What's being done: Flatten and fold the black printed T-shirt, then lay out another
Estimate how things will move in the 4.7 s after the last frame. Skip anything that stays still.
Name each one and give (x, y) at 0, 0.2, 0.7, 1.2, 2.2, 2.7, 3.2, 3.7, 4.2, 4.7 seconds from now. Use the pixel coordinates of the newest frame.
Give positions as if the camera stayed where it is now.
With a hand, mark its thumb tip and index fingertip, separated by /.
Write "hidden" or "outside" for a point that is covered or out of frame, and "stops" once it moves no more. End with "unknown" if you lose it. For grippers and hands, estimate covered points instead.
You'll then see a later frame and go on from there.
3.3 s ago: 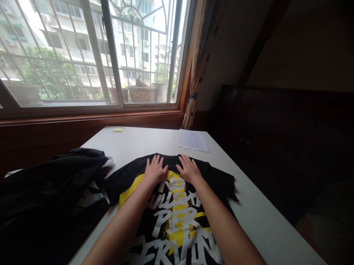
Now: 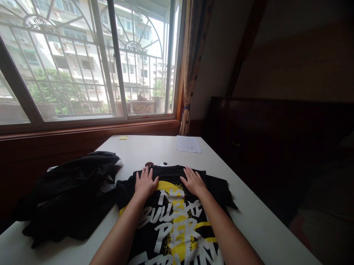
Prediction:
black T-shirt with yellow and white print: (175, 230) (175, 230) (173, 226) (174, 225) (175, 226) (177, 227) (178, 225) stops
left hand: (158, 177)/(152, 169) (159, 177)/(152, 169) (158, 175)/(152, 167) (175, 179)/(174, 170) (177, 184)/(182, 177) (201, 194)/(205, 184) (204, 190)/(205, 177) (195, 177)/(189, 166) (195, 175)/(192, 165) (196, 171)/(193, 164)

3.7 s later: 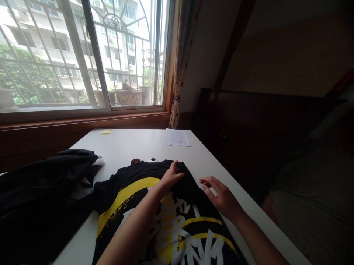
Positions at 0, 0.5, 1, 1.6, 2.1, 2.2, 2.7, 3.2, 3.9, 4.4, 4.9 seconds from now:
left hand: (183, 173)/(178, 161) (183, 171)/(181, 160) (185, 166)/(182, 159) (186, 162)/(185, 158) (190, 173)/(193, 173) (190, 175)/(193, 174) (186, 173)/(190, 166) (180, 168)/(188, 162) (185, 165)/(185, 162) (189, 174)/(193, 172) (186, 176)/(193, 175)
right hand: (204, 190)/(198, 182) (209, 198)/(205, 198) (213, 200)/(208, 195) (217, 201)/(211, 201) (210, 205)/(204, 198) (209, 205)/(203, 200) (209, 202)/(208, 203) (213, 201)/(205, 196) (215, 202)/(210, 200) (214, 204)/(206, 201) (211, 204)/(205, 199)

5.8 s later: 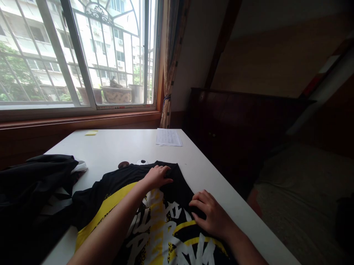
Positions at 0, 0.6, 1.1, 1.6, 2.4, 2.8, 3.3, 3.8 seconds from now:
left hand: (171, 181)/(171, 170) (166, 183)/(169, 172) (165, 180)/(170, 172) (181, 181)/(183, 172) (184, 183)/(184, 174) (185, 182)/(182, 169) (185, 182)/(183, 169) (134, 178)/(138, 169)
right hand: (197, 212)/(191, 208) (197, 205)/(195, 206) (200, 204)/(193, 202) (201, 203)/(196, 201) (197, 208)/(195, 211) (194, 211)/(196, 215) (193, 208)/(194, 210) (199, 205)/(201, 209)

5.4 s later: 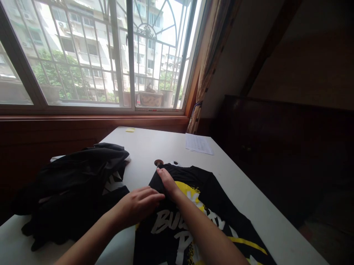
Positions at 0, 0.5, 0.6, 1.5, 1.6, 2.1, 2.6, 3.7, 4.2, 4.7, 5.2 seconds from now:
left hand: (155, 201)/(163, 195) (143, 210)/(147, 190) (143, 214)/(147, 194) (141, 201)/(142, 202) (144, 205)/(147, 206) (144, 214)/(150, 206) (140, 211)/(151, 211) unknown

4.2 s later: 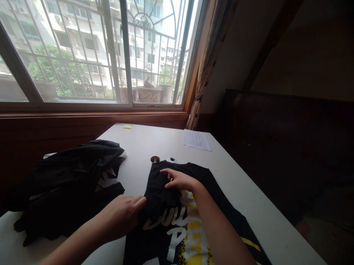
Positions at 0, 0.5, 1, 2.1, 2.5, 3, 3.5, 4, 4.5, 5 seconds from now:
left hand: (133, 212)/(141, 213) (132, 217)/(136, 211) (129, 212)/(134, 210) (127, 220)/(132, 223) (132, 223)/(143, 216) (131, 221)/(138, 219) (126, 225)/(132, 227) (132, 235)/(141, 231) (134, 234)/(139, 235) (136, 231)/(139, 233)
right hand: (166, 189)/(160, 173) (156, 201)/(156, 192) (154, 212)/(155, 212) (147, 165)/(146, 159) (145, 167)/(144, 160) (143, 175)/(142, 164) (143, 191)/(142, 175) (139, 198)/(136, 182) (135, 213)/(134, 186) (160, 183)/(157, 171)

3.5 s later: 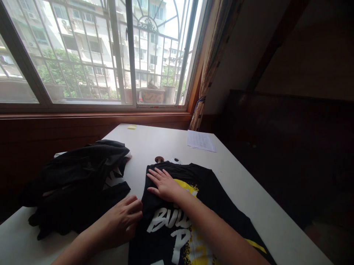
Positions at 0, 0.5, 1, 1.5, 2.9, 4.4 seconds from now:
black T-shirt with yellow and white print: (190, 233) (190, 233) (190, 234) (191, 234) (188, 233) (174, 209)
left hand: (133, 223)/(139, 225) (139, 232)/(148, 229) (141, 232)/(146, 233) (143, 229)/(146, 231) (157, 164)/(155, 159) (160, 170)/(159, 163)
right hand: (148, 191)/(147, 175) (145, 197)/(141, 181) (141, 212)/(140, 186) (165, 183)/(162, 171) (195, 172)/(194, 166) (180, 161)/(181, 155)

